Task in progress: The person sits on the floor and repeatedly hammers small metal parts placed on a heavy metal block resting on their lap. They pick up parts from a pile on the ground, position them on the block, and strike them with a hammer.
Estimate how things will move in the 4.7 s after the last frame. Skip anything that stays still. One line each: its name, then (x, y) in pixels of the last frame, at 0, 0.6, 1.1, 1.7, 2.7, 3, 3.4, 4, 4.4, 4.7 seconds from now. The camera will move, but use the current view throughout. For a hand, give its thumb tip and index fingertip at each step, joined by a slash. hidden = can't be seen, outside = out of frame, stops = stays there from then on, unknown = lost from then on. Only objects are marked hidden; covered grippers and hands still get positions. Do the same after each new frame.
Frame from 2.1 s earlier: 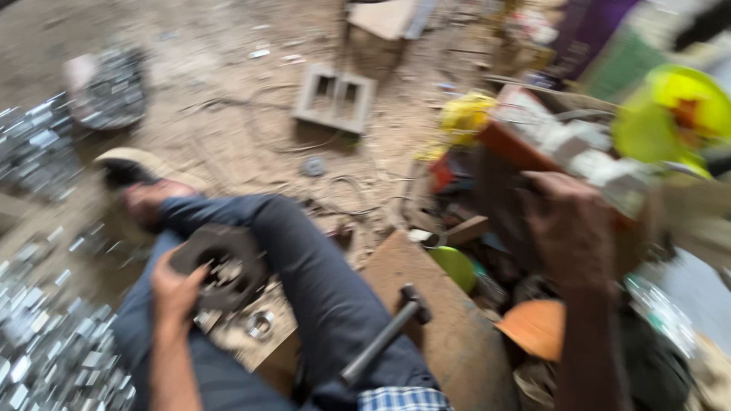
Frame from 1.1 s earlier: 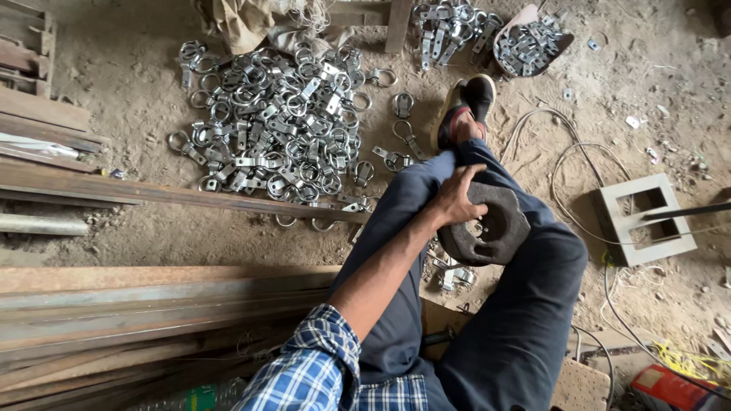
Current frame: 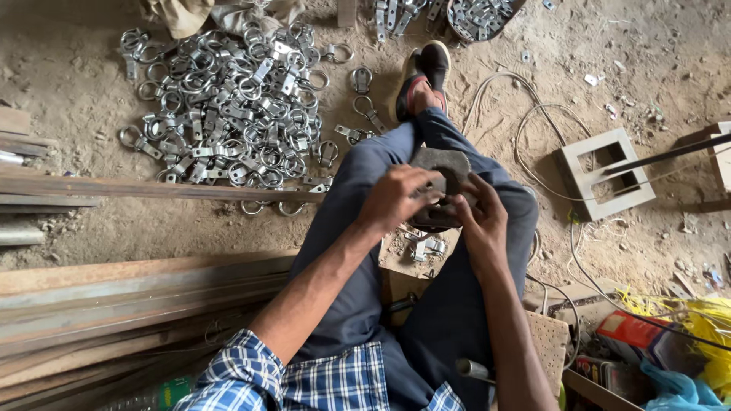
ball-peen hammer: (480, 372) (500, 385) (517, 375) (578, 291) (416, 152) (405, 161) (454, 163) (440, 160) (430, 164) (432, 166)
small metal bracket with hole: (429, 191) (421, 162) (423, 158) (425, 159) (420, 153) (418, 151) (417, 153) (415, 157) stops
left hand: (439, 196)/(438, 176) (425, 164)/(422, 140) (431, 173)/(425, 142) (430, 171)/(429, 144) (359, 132)/(370, 115) (363, 136)/(374, 119) (429, 164)/(417, 137) (425, 171)/(423, 141) (429, 170)/(423, 143) (430, 173)/(425, 147)
right hand: (459, 200)/(466, 180) (520, 363)/(526, 358) (503, 360)/(518, 342) (535, 304)/(565, 279) (424, 183)/(432, 149) (404, 191)/(409, 155) (439, 199)/(456, 165) (433, 202)/(443, 158) (424, 196)/(438, 165) (427, 195)/(443, 166)

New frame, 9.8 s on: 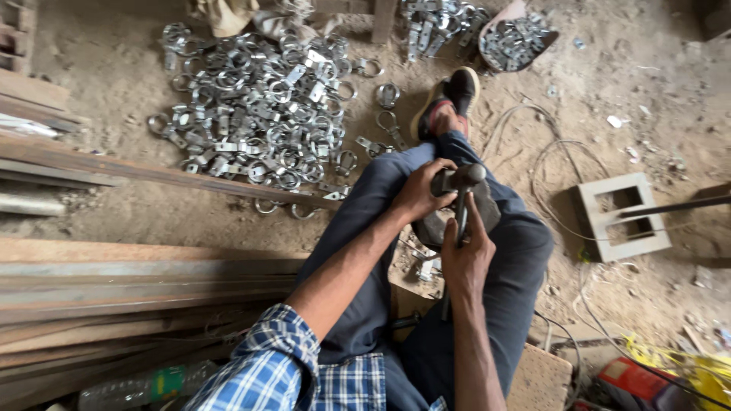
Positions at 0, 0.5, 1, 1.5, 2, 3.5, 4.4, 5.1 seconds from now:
ball-peen hammer: (464, 193) (465, 194) (464, 187) (480, 182) (478, 196) (495, 193) (491, 192) (488, 191)
steel punch: (407, 322) (407, 322) (407, 322) (407, 322) (407, 322) hidden (438, 235) (457, 201)
left hand: (455, 195)/(454, 168) (457, 197)/(455, 170) (458, 197)/(456, 168) (459, 197)/(457, 170) (456, 193)/(453, 167) (397, 300)/(405, 281) (431, 241)/(435, 228) (455, 219)/(455, 196)
right hand: (454, 221)/(474, 191) (460, 221)/(476, 190) (455, 219)/(471, 187) (466, 214)/(484, 181) (467, 223)/(487, 195) (481, 217)/(501, 192) (475, 213)/(495, 190) (475, 211)/(496, 189)

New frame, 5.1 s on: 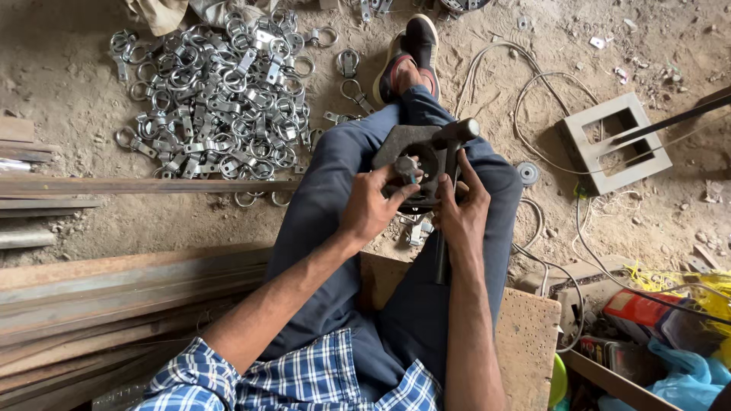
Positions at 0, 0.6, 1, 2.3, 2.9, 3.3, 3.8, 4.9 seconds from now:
ball-peen hammer: (452, 153) (453, 153) (453, 160) (458, 175) (478, 193) (454, 196) (473, 205) (470, 216)
steel punch: (408, 170) (424, 176) (415, 180) (409, 169) (417, 179) (419, 183) (423, 192) (423, 198)
left hand: (420, 188)/(418, 165) (429, 192)/(426, 170) (426, 190)/(423, 170) (431, 191)/(428, 172) (431, 195)/(427, 175) (433, 197)/(431, 175) (434, 201)/(433, 179) (431, 212)/(425, 189)
right hand: (442, 176)/(462, 150) (442, 175)/(462, 149) (447, 179)/(462, 155) (455, 217)/(477, 177) (462, 232)/(487, 195) (448, 235)/(470, 196) (460, 242)/(486, 205) (453, 266)/(464, 239)

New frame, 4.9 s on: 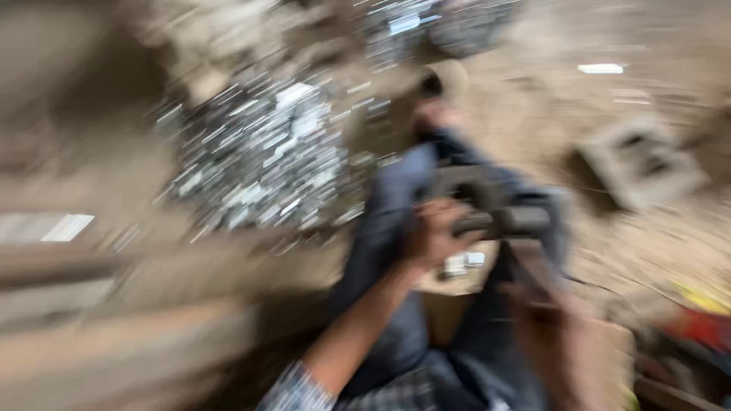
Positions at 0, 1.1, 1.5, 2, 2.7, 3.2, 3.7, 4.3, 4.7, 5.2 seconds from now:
ball-peen hammer: (521, 239) (508, 230) (653, 240) (520, 234) (508, 233) (688, 319) (509, 264) (495, 238) (555, 264) (476, 245)
steel punch: (471, 224) (467, 221) (469, 220) (470, 214) (470, 215) (471, 218) (467, 215) (465, 218) (463, 210) (450, 210)
left hand: (471, 235)/(462, 213) (468, 235)/(472, 214) (440, 220)/(463, 195) (439, 215)/(456, 183) (436, 218)/(456, 182) (438, 217)/(458, 182) (439, 215)/(458, 181) (434, 216)/(459, 187) (454, 199)/(462, 177) (446, 202)/(459, 172)
right hand: (509, 291)/(516, 262) (505, 269)/(520, 238) (595, 295)/(644, 254) (518, 276)/(532, 234) (508, 275)/(516, 234) (516, 279)/(527, 236) (516, 307)/(525, 268) (510, 291)/(520, 251) (554, 304)/(573, 268) (481, 280)/(488, 245)

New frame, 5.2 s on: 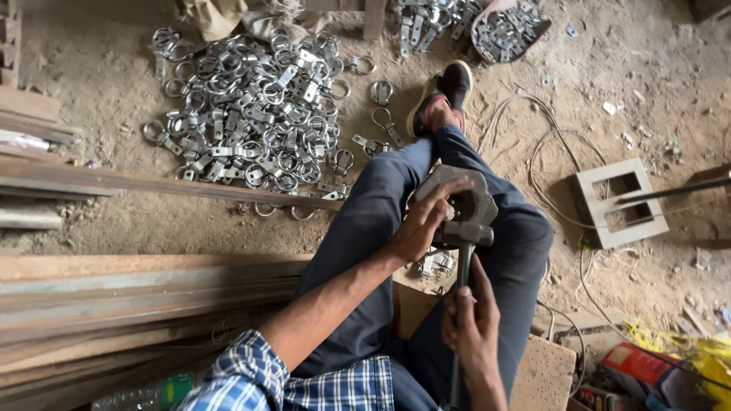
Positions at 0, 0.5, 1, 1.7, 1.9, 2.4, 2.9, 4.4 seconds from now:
ball-peen hammer: (466, 252) (493, 253) (480, 248) (476, 257) (476, 247) (473, 249) (474, 251) (468, 231)
steel punch: (449, 213) (455, 216) (440, 205) (487, 231) (477, 224) (451, 220) hidden (402, 320)
left hand: (448, 204)/(463, 178) (464, 217)/(476, 199) (458, 209)/(466, 203) (501, 239)/(512, 230) (502, 228)/(511, 215) (450, 191)/(453, 171) (415, 313)/(428, 278) (441, 197)/(442, 192)
right hand: (464, 287)/(476, 255) (483, 279)/(503, 256) (470, 272)/(489, 250) (470, 273)/(482, 248) (470, 272)/(482, 248) (469, 271)/(481, 246) (470, 274)/(482, 250) (463, 257)/(479, 231)

